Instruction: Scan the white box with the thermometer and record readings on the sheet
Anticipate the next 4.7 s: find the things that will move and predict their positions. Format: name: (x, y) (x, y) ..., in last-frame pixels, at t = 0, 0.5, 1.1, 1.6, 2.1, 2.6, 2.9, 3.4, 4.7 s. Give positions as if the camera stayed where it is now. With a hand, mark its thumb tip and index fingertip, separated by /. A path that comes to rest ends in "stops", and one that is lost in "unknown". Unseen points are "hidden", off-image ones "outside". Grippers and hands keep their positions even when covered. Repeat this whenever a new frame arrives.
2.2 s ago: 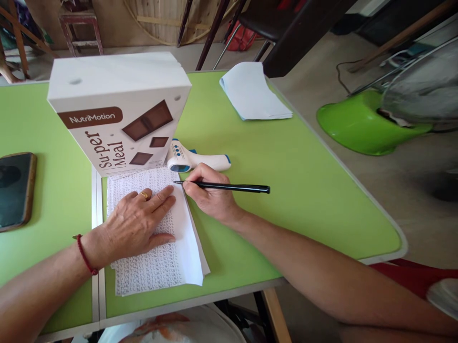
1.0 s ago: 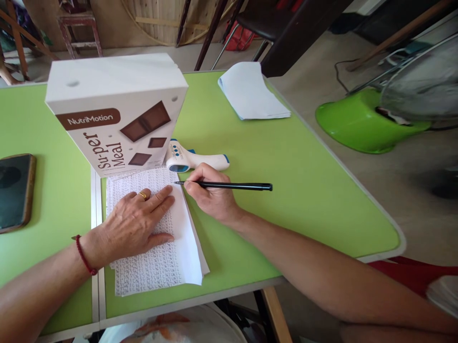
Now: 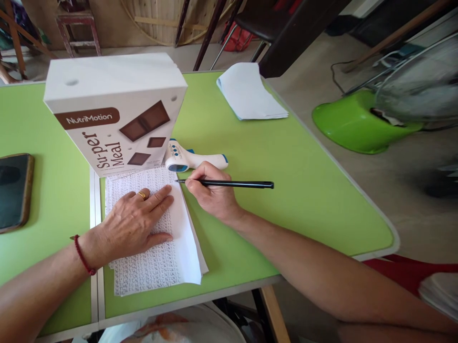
white NutriMotion Super Meal box: (118, 117) (118, 117) (118, 117) (118, 117) (118, 117) (117, 120) (115, 111) (150, 155) (149, 158)
white and blue infrared thermometer: (192, 160) (192, 160) (192, 160) (192, 160) (192, 160) (187, 160) (185, 163) (290, 141) (178, 189)
black pen: (225, 183) (226, 182) (225, 183) (227, 199) (180, 208) stops
left hand: (171, 237)/(170, 199) (171, 236)/(170, 199) (171, 237)/(170, 200) (172, 236)/(170, 199) (143, 199)/(154, 199) (120, 162)/(95, 132) (114, 162)/(88, 135) (131, 180)/(118, 158) (134, 185)/(125, 160)
right hand: (189, 181)/(196, 187) (190, 180)/(197, 188) (189, 182)/(198, 188) (198, 182)/(199, 185) (205, 193)/(202, 202) (190, 173)/(189, 151) (189, 172)/(184, 156) (254, 182)/(234, 153) (161, 219)/(154, 196)

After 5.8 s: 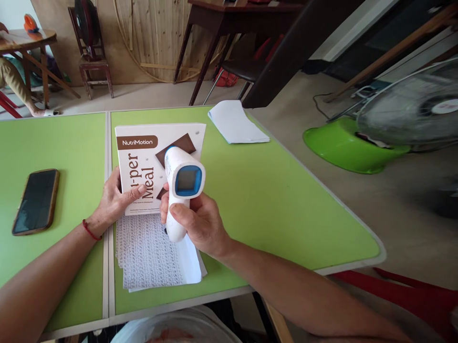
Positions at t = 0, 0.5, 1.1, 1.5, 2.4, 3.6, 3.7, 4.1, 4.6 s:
white NutriMotion Super Meal box: (157, 169) (158, 168) (155, 160) (138, 142) (137, 137) stops
white and blue infrared thermometer: (182, 186) (182, 186) (188, 178) (197, 171) (193, 172) stops
black pen: (166, 231) (166, 231) (166, 231) (166, 231) (185, 211) (214, 187) stops
left hand: (147, 188)/(139, 170) (148, 187)/(139, 170) (144, 186)/(136, 164) (130, 173)/(120, 153) unknown
right hand: (168, 208)/(165, 195) (167, 208)/(165, 194) (185, 205)/(176, 200) (198, 186)/(197, 162) (202, 201)/(197, 204) (186, 189)/(191, 194) stops

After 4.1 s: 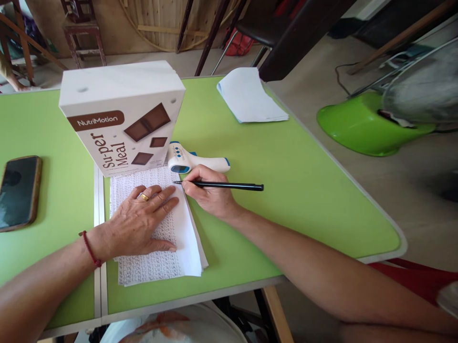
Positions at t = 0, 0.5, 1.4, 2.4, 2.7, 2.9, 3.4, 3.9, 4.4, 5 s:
black pen: (219, 185) (222, 183) (222, 184) (226, 183) (225, 183) (225, 183) (227, 183) (228, 183) (196, 217) (175, 225)
left hand: (179, 251)/(178, 201) (179, 250)/(177, 200) (177, 249)/(177, 200) (177, 251)/(177, 201) (177, 250)/(178, 201) (177, 250)/(178, 200) (177, 252)/(177, 201) (177, 251)/(177, 201) (151, 201)/(153, 197) (124, 161)/(105, 137)
right hand: (184, 182)/(189, 189) (186, 181)/(191, 188) (187, 182)/(192, 188) (189, 181)/(195, 186) (189, 181)/(194, 186) (190, 181)/(195, 187) (190, 181)/(196, 186) (190, 181)/(196, 187) (200, 187)/(193, 193) (193, 197)/(184, 192)

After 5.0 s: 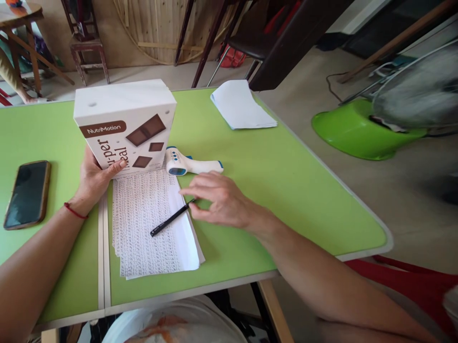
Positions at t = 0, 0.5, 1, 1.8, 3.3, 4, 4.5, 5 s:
white NutriMotion Super Meal box: (127, 129) (127, 125) (136, 138) (150, 158) (150, 158) (146, 153) (125, 131) hidden
white and blue infrared thermometer: (190, 165) (189, 157) (231, 169) (180, 178) (178, 178) (187, 172) (185, 164) (182, 163)
right hand: (189, 196)/(181, 191) (193, 168)/(194, 150) (205, 203)/(199, 178) (163, 198)/(159, 183) (162, 199)/(157, 187) (176, 199)/(169, 190) (191, 176)/(187, 153) (187, 172)/(183, 160)

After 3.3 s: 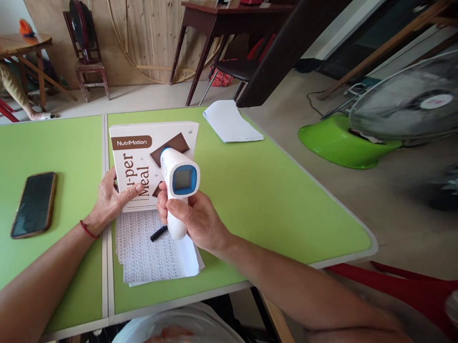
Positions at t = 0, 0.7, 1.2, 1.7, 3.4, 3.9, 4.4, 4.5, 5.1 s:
white NutriMotion Super Meal box: (152, 167) (149, 163) (130, 143) hidden (131, 137) stops
white and blue infrared thermometer: (179, 184) (186, 179) (184, 174) (182, 172) (189, 173) stops
black pen: (161, 232) (161, 232) (161, 232) (161, 232) (210, 186) (206, 185) (211, 183) (214, 184) (211, 189)
left hand: (144, 185)/(135, 174) (138, 187)/(129, 170) (126, 174)/(112, 154) unknown
right hand: (166, 202)/(160, 193) (178, 202)/(171, 194) (190, 185)/(186, 163) (186, 180)/(182, 169) (183, 189)/(185, 188) (183, 189)/(185, 188) (184, 189)/(184, 188) (185, 190)/(185, 188) (184, 190)/(190, 195)

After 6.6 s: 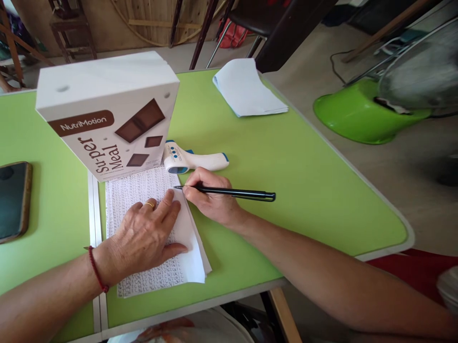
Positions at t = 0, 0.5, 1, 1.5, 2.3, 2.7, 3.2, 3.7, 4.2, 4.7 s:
black pen: (226, 191) (226, 192) (230, 190) (228, 192) (230, 191) (215, 213) (184, 194) (192, 179) (202, 186) (193, 186)
stack of handwritten record sheets: (155, 231) (155, 231) (155, 231) (155, 231) (155, 231) (155, 231) (153, 227) (152, 214) (155, 232) (155, 232)
left hand: (182, 246)/(175, 204) (182, 246)/(175, 205) (181, 246)/(175, 207) (182, 247)/(175, 206) (182, 246)/(175, 205) (190, 261)/(191, 234) (194, 280)/(200, 238) (190, 265)/(196, 230) (187, 295)/(185, 263) (121, 164)/(96, 133)
right hand: (185, 187)/(193, 193) (187, 186)/(195, 193) (189, 185)/(197, 191) (188, 186)/(196, 192) (190, 187)/(198, 193) (208, 182)/(197, 184) (208, 186)/(204, 192) (211, 179)/(203, 176) (227, 184)/(223, 191) (192, 172)/(192, 156)

